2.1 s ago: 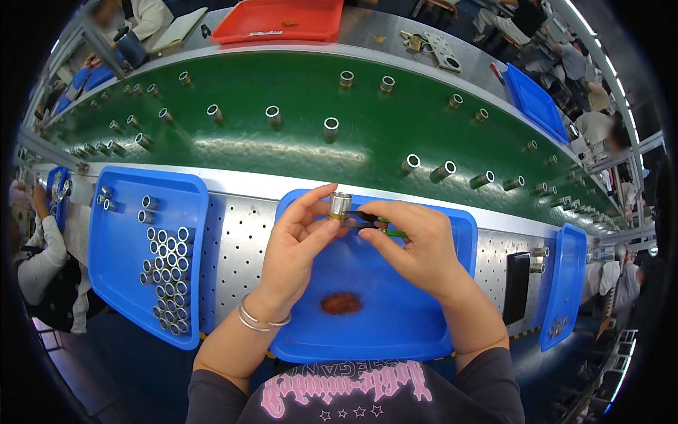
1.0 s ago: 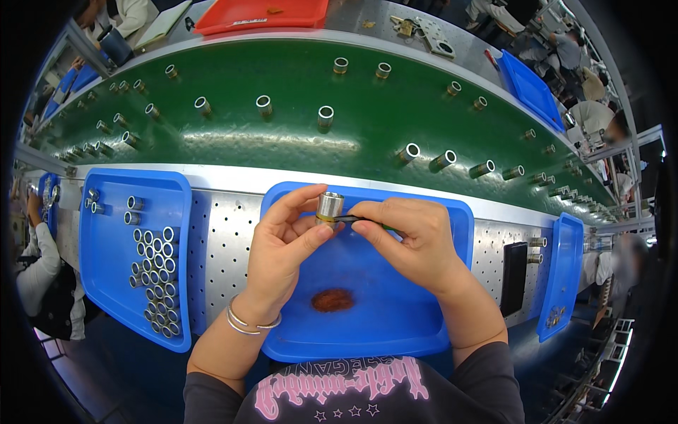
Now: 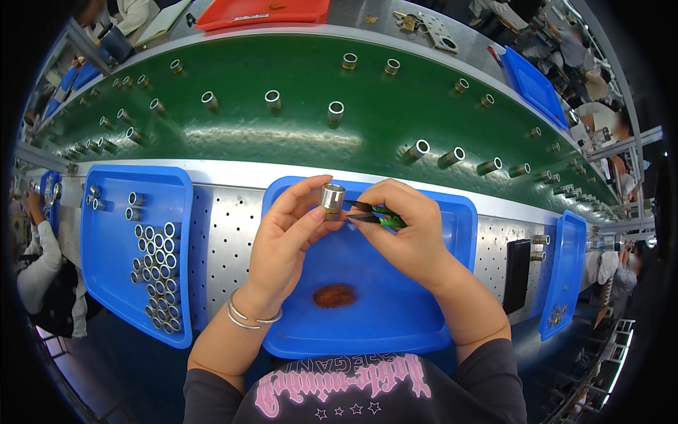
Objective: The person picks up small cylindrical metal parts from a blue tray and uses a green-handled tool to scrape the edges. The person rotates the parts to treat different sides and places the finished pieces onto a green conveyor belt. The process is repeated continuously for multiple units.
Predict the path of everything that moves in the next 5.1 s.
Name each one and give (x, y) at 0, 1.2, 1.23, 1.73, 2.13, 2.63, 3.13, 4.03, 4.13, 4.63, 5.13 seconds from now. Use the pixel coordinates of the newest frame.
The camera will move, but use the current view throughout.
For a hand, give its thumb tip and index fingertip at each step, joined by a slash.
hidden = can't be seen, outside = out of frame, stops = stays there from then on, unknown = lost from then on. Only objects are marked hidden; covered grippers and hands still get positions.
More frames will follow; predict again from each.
green-handled snips: (379, 215) (426, 200) (427, 195) (372, 217) (370, 220) (369, 222) (388, 218) (281, 170) (217, 209) (265, 160) (392, 204)
small metal cylinder: (333, 199) (333, 209) (331, 207) (321, 197) (327, 203) (328, 203) (346, 222) (429, 139) stops
small metal cylinder: (169, 230) (169, 230) (169, 230) (169, 230) (169, 230) (169, 230) (169, 230) (169, 230) (169, 230) (219, 179) (347, 214)
left hand: (324, 210)/(326, 176) (332, 224)/(338, 185) (330, 223)/(336, 184) (327, 220)/(316, 174) (334, 227)/(320, 179) (335, 230)/(321, 179) (350, 245)/(347, 196) (377, 335)/(398, 314) (351, 384)/(385, 369) (361, 311)/(377, 300) (339, 227)/(341, 186)
right hand: (361, 224)/(361, 206) (390, 201)/(401, 178) (392, 198)/(405, 171) (359, 228)/(360, 206) (359, 226)/(358, 212) (359, 227)/(361, 214) (363, 225)/(359, 210) (263, 178)/(256, 169) (216, 219)/(200, 209) (237, 168)/(238, 162) (363, 207)/(360, 206)

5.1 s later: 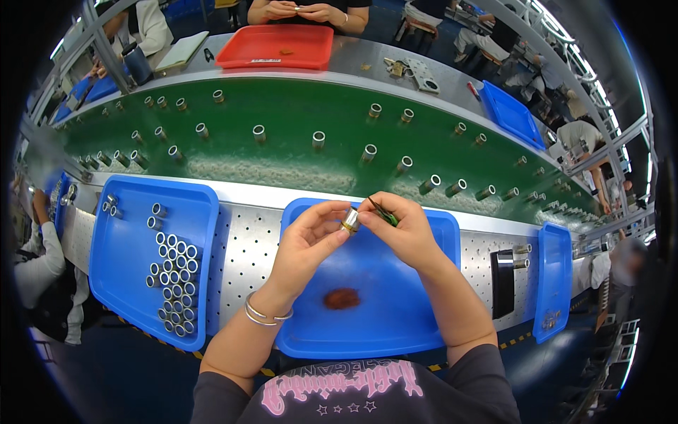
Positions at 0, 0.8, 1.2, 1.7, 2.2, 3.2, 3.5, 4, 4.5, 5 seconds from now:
green-handled snips: (386, 214) (374, 226) (406, 205) (372, 245) (340, 302) (380, 226) (379, 226) (441, 209) (378, 233) (379, 234)
small metal cylinder: (352, 220) (350, 228) (343, 224) (341, 285) (330, 288) (341, 219) (342, 217) (336, 216) (345, 223) (346, 223)
left hand: (345, 233)/(345, 202) (339, 234)/(347, 212) (330, 226)/(345, 206) (322, 217)/(330, 203) (322, 216)/(332, 204) (328, 222)/(340, 203) (331, 221)/(339, 199) (329, 224)/(333, 200) (339, 235)/(339, 206) (342, 237)/(341, 206)
right hand: (363, 217)/(361, 217) (353, 237)/(354, 215) (386, 213)/(379, 216) (357, 256)/(355, 247) (351, 299)/(350, 293) (354, 233)/(358, 217) (357, 234)/(362, 224) (413, 221)/(413, 214) (359, 238)/(364, 227) (363, 240)/(366, 225)

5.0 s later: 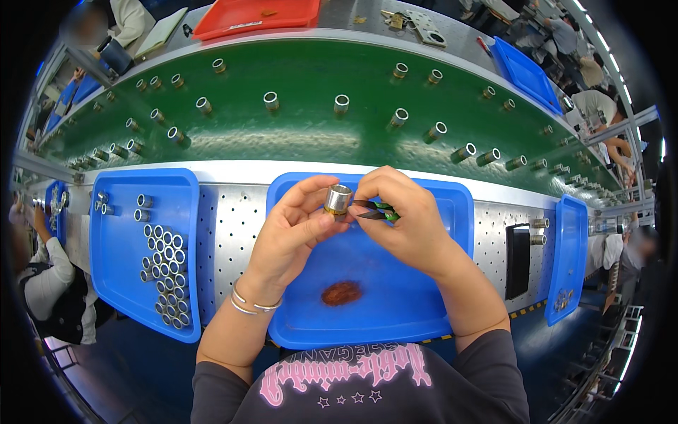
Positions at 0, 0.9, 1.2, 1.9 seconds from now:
green-handled snips: (379, 211) (387, 185) (434, 171) (431, 210)
small metal cylinder: (338, 200) (356, 219) (337, 202) (340, 198)
left hand: (334, 217)/(333, 179) (355, 238)/(357, 189) (339, 219)/(339, 179) (339, 215)/(341, 175)
right hand: (361, 218)/(364, 201) (372, 186)/(373, 174) (403, 171)/(403, 171) (394, 219)/(396, 214)

